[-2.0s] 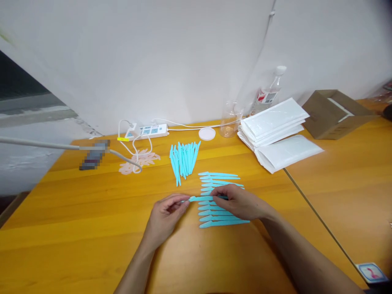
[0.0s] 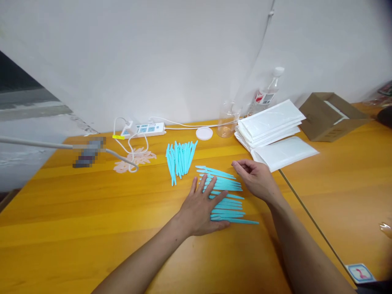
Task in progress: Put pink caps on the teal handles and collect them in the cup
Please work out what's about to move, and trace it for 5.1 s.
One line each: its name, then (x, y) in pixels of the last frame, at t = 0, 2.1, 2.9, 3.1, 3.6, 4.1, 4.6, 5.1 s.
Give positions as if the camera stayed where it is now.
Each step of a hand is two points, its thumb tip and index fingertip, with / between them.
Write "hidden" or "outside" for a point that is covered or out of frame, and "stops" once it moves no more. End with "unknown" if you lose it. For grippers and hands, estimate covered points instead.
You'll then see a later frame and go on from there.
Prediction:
teal handle: (236, 220) (216, 210) stops
teal handle: hidden (191, 197) (195, 193) (195, 190) (200, 191) (202, 191) (201, 192) (227, 222)
pink cap: hidden hidden (180, 194) (184, 195) (182, 193) (183, 194) (185, 195) (210, 224)
row of capped teal handles: (223, 193) (218, 177) stops
left hand: (228, 227)/(228, 192) (136, 176)/(136, 174) (176, 194)/(176, 194) (180, 195)/(180, 196) (178, 194)/(177, 194) (180, 194)/(179, 194) (181, 195)/(180, 195) (207, 222)/(204, 228)
right hand: (232, 163)/(232, 169) (203, 198)/(212, 208) (204, 196)/(212, 208) (205, 195)/(211, 207) (206, 194)/(218, 205) (206, 194)/(220, 205) (208, 194)/(222, 205) (220, 181)/(233, 193)

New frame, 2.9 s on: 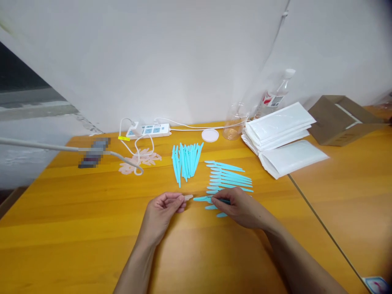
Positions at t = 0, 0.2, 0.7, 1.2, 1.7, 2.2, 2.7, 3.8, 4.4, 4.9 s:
teal handle: (209, 199) (210, 197) (216, 198) (218, 199) (218, 199) (245, 232) (247, 221) (232, 226) stops
teal handle: hidden hidden hidden hidden hidden hidden hidden (207, 187) (205, 201) (204, 205)
pink cap: (188, 198) (192, 199) (190, 196) (191, 198) (194, 199) (219, 229) (224, 219) (216, 220) stops
left hand: (184, 198)/(183, 197) (189, 199)/(188, 199) (187, 197)/(185, 197) (189, 198)/(187, 198) (190, 199)/(188, 199) (216, 228)/(214, 234) (219, 226)/(223, 223) (165, 190)/(165, 191) (137, 186)/(137, 183) (183, 206)/(185, 206)
right hand: (214, 200)/(222, 212) (214, 199)/(220, 211) (216, 198)/(228, 210) (216, 198)/(230, 210) (218, 198)/(232, 210) (231, 185)/(243, 199) (233, 175)/(242, 188) (209, 192)/(205, 200) (211, 202)/(215, 215) (212, 205)/(220, 218)

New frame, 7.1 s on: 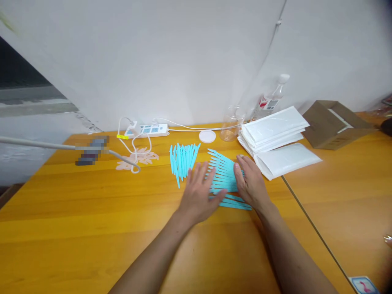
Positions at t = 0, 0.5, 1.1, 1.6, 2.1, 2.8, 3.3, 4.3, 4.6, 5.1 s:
teal handle: hidden hidden (164, 168) (192, 186) (183, 190) (172, 198) (186, 188) (218, 211) stops
pink cap: hidden hidden hidden (173, 186) (162, 173) (161, 185) (170, 189) (208, 208) stops
left hand: (222, 192)/(214, 170) (148, 172)/(147, 172) (143, 168)/(143, 168) (167, 187)/(169, 188) (157, 178)/(157, 176) (154, 186)/(157, 185) (166, 190)/(167, 190) (172, 171)/(170, 176) (150, 165)/(150, 163) (154, 165)/(155, 166)
right hand: (236, 166)/(235, 157) (173, 180)/(178, 179) (178, 175)/(178, 178) (207, 187)/(208, 194) (197, 195)/(195, 200) (196, 203)/(190, 203) (202, 193)/(198, 193) (197, 176)/(198, 175) (182, 165)/(184, 165) (198, 185)/(199, 192)

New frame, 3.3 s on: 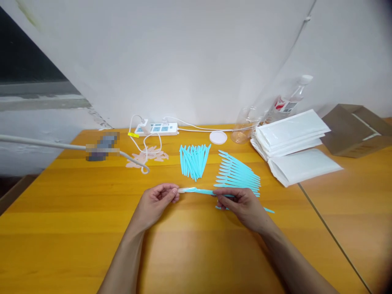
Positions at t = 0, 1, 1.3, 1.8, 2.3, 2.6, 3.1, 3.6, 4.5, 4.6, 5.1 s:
teal handle: (207, 192) (247, 220) stops
teal handle: hidden hidden hidden (208, 185) (214, 188) (216, 192) (242, 225) stops
teal handle: hidden hidden hidden hidden hidden hidden hidden hidden (222, 180) (218, 186) (216, 199)
pink cap: (183, 190) (221, 212) (221, 212) (221, 212) (221, 212) (221, 212) hidden hidden hidden hidden hidden
pink cap: hidden hidden hidden (160, 161) (190, 187) (199, 191) (222, 217) stops
pink cap: hidden hidden hidden hidden hidden hidden hidden hidden (186, 177) (190, 185) (200, 197)
left hand: (178, 191)/(179, 191) (184, 171)/(180, 176) (161, 164)/(160, 162) (165, 164)/(165, 165) (188, 186)/(189, 187) (196, 190)/(197, 191) (221, 217)/(223, 220) (189, 181)/(189, 181) (183, 176)/(184, 178) (187, 185)/(187, 185) (197, 196)/(198, 196)
right hand: (217, 197)/(211, 196) (210, 178)/(210, 177) (193, 165)/(195, 165) (213, 188)/(213, 196) (225, 190)/(223, 197) (223, 192)/(219, 198) (244, 173)/(244, 184) (209, 168)/(210, 169) (222, 184)/(218, 180) (222, 192)/(217, 187) (219, 203)/(212, 201)

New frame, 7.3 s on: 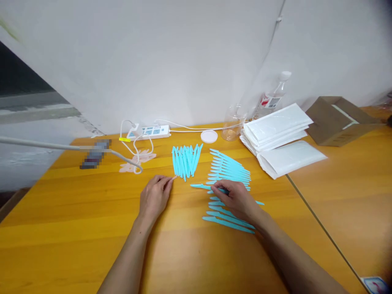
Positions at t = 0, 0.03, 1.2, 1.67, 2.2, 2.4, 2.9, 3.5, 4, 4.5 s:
teal handle: (209, 188) (210, 188) (231, 234) (234, 231) (228, 226) stops
teal handle: hidden hidden hidden hidden hidden hidden (196, 177) (208, 192) (208, 196) (209, 196)
pink cap: (173, 178) (173, 178) (211, 228) (215, 225) (207, 223) stops
pink cap: hidden hidden hidden hidden hidden hidden hidden (147, 177) (152, 179) (193, 197)
left hand: (172, 182)/(173, 181) (172, 182)/(173, 181) (207, 224)/(207, 228) (212, 231)/(213, 227) (185, 175)/(180, 181) (184, 176)/(182, 183) (160, 180)/(161, 180) (144, 185)/(144, 181) (162, 181)/(160, 179) (191, 197)/(189, 197)
right hand: (213, 188)/(213, 194) (213, 188)/(213, 195) (231, 174)/(234, 185) (240, 167)/(242, 179) (212, 178)/(216, 188) (197, 179)/(205, 191) (198, 182)/(197, 189) (213, 193)/(226, 200) (215, 197)/(228, 202) (215, 197)/(227, 204)

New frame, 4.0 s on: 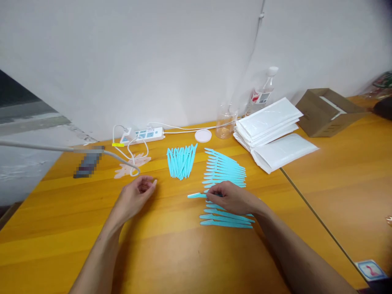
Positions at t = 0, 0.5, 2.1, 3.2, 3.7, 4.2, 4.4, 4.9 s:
teal handle: (205, 196) (205, 196) (226, 230) stops
teal handle: hidden hidden hidden (195, 168) (206, 186) (210, 182) (210, 183) (208, 189)
pink cap: (149, 183) (191, 198) (208, 230) stops
pink cap: hidden hidden hidden hidden (198, 200) (194, 195) (187, 193) (179, 193)
left hand: (158, 184)/(157, 182) (187, 199)/(186, 199) (171, 169)/(171, 172) (139, 173)/(138, 173) (177, 194)/(177, 191) (193, 198)/(197, 199) (186, 194)/(190, 194) (177, 191)/(179, 188)
right hand: (211, 197)/(224, 201) (211, 196)/(224, 203) (185, 163)/(191, 167) (191, 164)/(193, 167) (211, 186)/(215, 193) (217, 184)/(221, 190) (217, 185)/(221, 191) (213, 189)/(219, 196)

